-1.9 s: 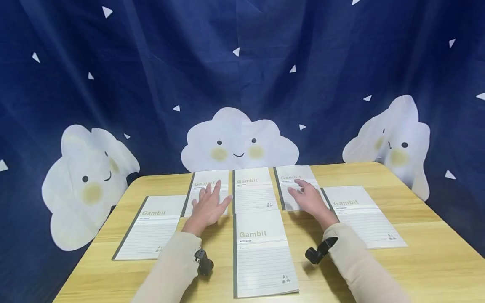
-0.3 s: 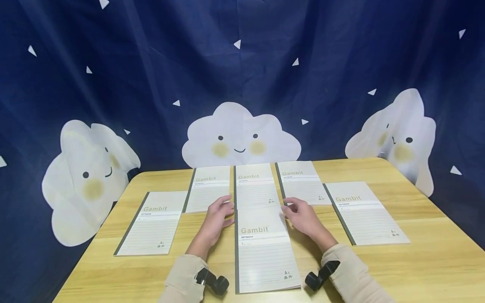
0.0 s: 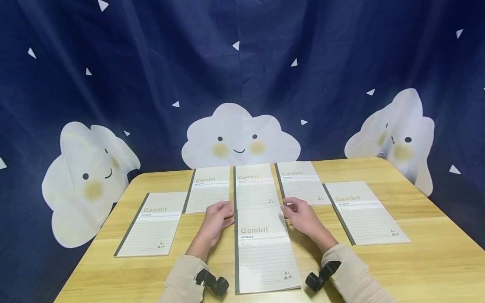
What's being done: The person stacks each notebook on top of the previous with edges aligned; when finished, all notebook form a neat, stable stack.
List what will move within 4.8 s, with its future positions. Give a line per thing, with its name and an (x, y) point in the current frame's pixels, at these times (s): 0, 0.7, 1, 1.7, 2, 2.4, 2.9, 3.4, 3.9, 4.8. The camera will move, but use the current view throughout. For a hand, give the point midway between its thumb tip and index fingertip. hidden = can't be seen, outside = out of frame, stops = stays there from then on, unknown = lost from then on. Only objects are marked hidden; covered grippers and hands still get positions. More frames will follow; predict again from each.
white Gambit notebook: (264, 246) (265, 245) (265, 244) (264, 242) (263, 239) (262, 236) (261, 229) (260, 227) (259, 221) (260, 209)
left hand: (230, 205) (235, 213) (238, 214) (237, 211) (235, 210) (234, 213) (235, 213) (232, 212) (232, 214) (235, 208)

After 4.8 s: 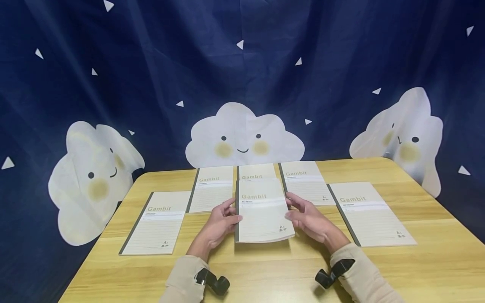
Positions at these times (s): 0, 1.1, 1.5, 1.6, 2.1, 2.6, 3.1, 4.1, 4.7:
white Gambit notebook: (263, 209) (261, 199) (261, 195) (261, 194) (260, 192) (260, 190) stops
right hand: (285, 205) (283, 203) (283, 205) (283, 204) (279, 211) (278, 208) (275, 204) (280, 210) (280, 210)

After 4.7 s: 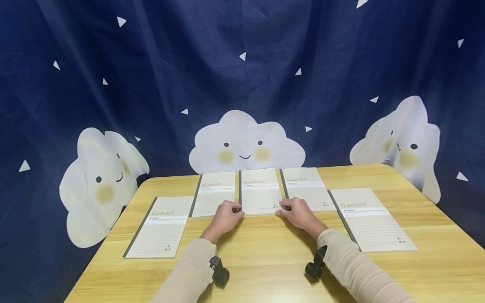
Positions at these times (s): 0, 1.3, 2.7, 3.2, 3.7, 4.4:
left hand: (240, 216) (252, 201) (341, 223) (349, 228) (351, 228) (359, 231)
right hand: (281, 214) (295, 197) (370, 203) (387, 208) (394, 211) (397, 215)

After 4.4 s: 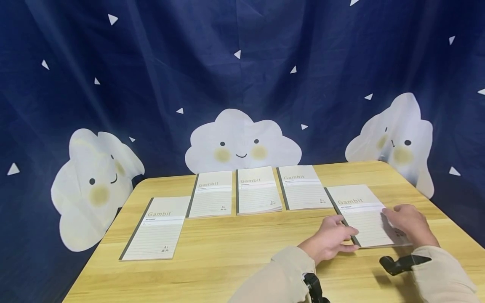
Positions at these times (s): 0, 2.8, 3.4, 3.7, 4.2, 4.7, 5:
white Gambit notebook: (366, 215) (353, 199) (337, 192) (324, 190) (300, 186) (273, 182) (263, 179)
left hand: (356, 227) (331, 213) (313, 206) (299, 204) (274, 201) (247, 198) (239, 195)
right hand: (392, 211) (381, 206) (364, 199) (349, 197) (324, 194) (295, 190) (287, 187)

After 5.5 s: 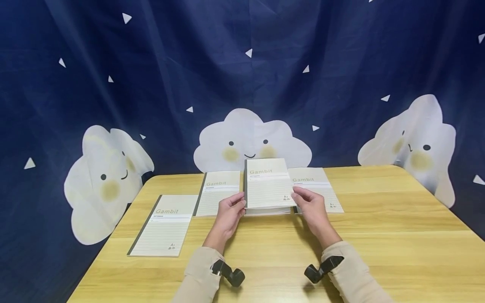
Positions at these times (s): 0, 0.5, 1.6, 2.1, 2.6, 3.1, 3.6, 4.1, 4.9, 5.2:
left hand: (245, 198) (243, 201) (241, 204) (241, 203) (243, 205) (243, 204) (240, 206) (240, 196) (289, 188) (301, 191)
right hand: (292, 191) (288, 195) (285, 200) (283, 201) (282, 202) (282, 202) (285, 201) (300, 196) (327, 191) (332, 191)

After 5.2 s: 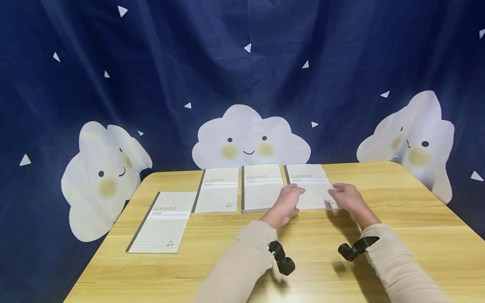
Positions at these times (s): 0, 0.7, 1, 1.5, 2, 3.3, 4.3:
left hand: (300, 188) (304, 190) (303, 189) (301, 190) (300, 191) (299, 194) (290, 193)
right hand: (331, 188) (334, 192) (338, 191) (340, 191) (342, 193) (341, 197) (336, 192)

